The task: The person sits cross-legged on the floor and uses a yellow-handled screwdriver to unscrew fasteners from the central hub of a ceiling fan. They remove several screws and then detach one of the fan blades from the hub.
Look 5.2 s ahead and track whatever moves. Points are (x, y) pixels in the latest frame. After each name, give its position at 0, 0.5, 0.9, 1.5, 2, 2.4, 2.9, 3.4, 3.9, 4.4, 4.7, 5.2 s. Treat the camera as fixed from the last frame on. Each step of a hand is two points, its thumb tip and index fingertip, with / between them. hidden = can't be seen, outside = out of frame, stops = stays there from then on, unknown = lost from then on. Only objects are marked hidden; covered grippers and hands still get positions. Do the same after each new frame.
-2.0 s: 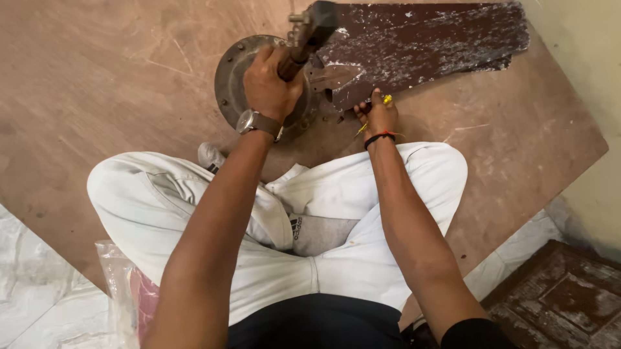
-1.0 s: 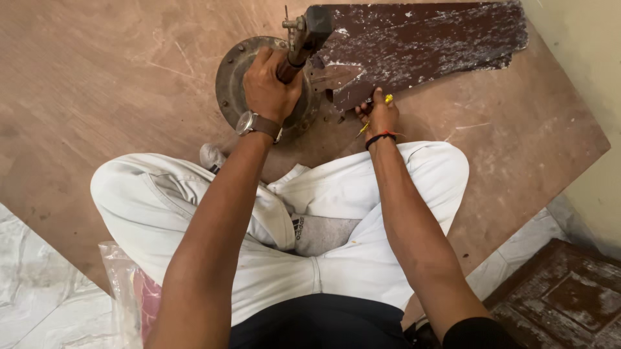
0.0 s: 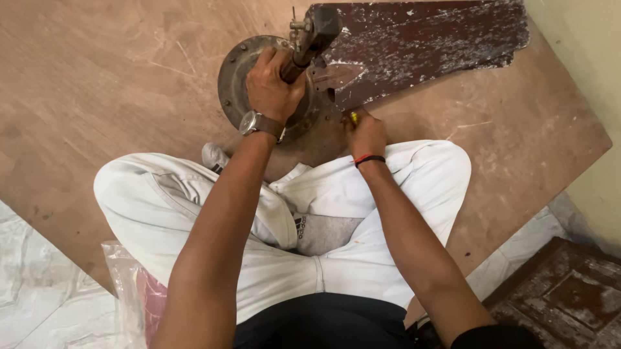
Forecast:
yellow-handled screwdriver: (354, 117) (346, 120) (348, 110) (326, 68) (325, 68) (325, 67) (325, 65) (332, 70) (354, 73) (364, 83) (353, 53) (342, 56)
right hand: (346, 119)/(351, 114) (348, 122)/(348, 116) (335, 111)/(342, 106) (320, 74)/(324, 63) (325, 72)/(324, 64) (317, 72)/(327, 69) (314, 71)/(324, 62) (323, 74)/(323, 64) (339, 67)/(348, 69) (384, 59)/(373, 66) (356, 51)/(362, 32) (351, 58)/(357, 30)

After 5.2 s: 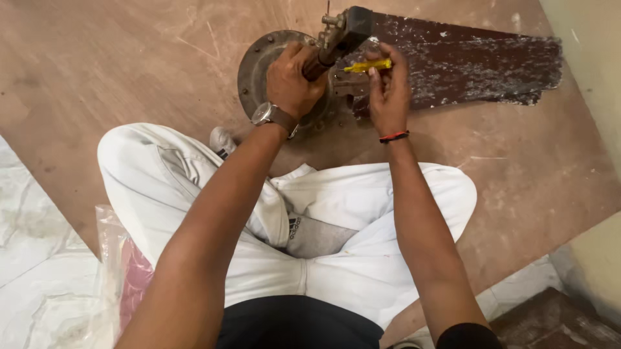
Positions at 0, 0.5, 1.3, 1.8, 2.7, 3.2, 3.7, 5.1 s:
right hand: (374, 69)/(386, 43) (369, 69)/(378, 42) (371, 69)/(377, 46) (377, 68)/(379, 51) (373, 71)/(373, 49) (370, 69)/(375, 49) (374, 67)/(376, 55) (371, 70)/(373, 50)

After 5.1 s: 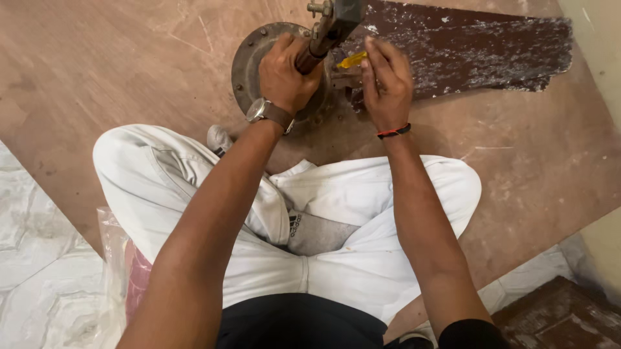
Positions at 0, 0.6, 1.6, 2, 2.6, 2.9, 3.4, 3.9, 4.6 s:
yellow-handled screwdriver: (352, 61) (351, 61) (349, 62) (349, 63) (350, 61) (349, 63) (347, 66) (348, 64) (356, 74)
right hand: (366, 61)/(367, 40) (363, 60)/(366, 37) (360, 61)/(363, 38) (361, 64)/(363, 39) (363, 62)/(366, 35) (360, 64)/(362, 39) (358, 65)/(362, 43) (360, 67)/(362, 39) (347, 70)/(376, 77)

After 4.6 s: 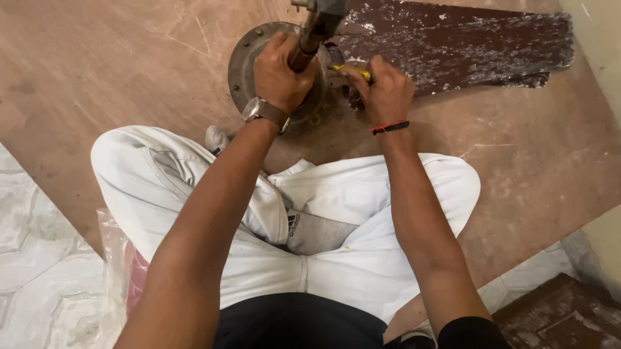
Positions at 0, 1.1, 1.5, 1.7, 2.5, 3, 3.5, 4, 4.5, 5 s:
yellow-handled screwdriver: (352, 72) (363, 87) (366, 93) (382, 100) (383, 101) (380, 102) (363, 85) (345, 93) stops
right hand: (343, 68)/(373, 75) (345, 117)/(348, 121) (349, 98)/(352, 95) (368, 73)/(370, 77) (388, 61)/(378, 54) (373, 75)/(369, 65) (347, 79)/(347, 68) (343, 91)/(332, 75) (335, 85)/(342, 77) (337, 89)/(335, 72)

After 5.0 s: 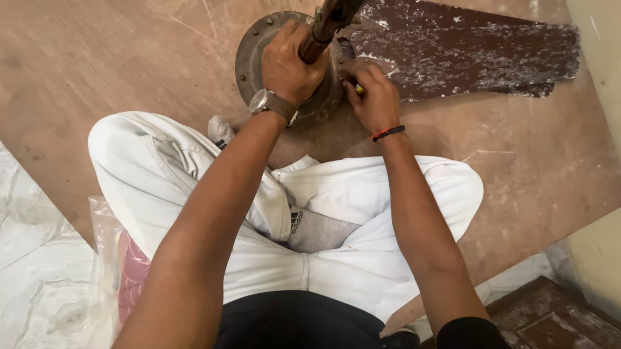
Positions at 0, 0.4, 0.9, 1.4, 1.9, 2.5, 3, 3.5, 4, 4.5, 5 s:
yellow-handled screwdriver: (359, 88) (357, 87) (357, 87) (368, 76) (355, 106) (374, 68) (367, 70) (366, 71) (365, 72) (361, 73) (357, 73)
right hand: (346, 83)/(346, 66) (347, 81)/(354, 75) (346, 83)/(353, 75) (351, 72)/(358, 67) (342, 114)/(345, 102) (380, 67)/(395, 39) (370, 70)/(381, 47) (366, 74)/(377, 51) (365, 73)/(378, 44) (370, 72)/(376, 40) (366, 72)/(366, 45)

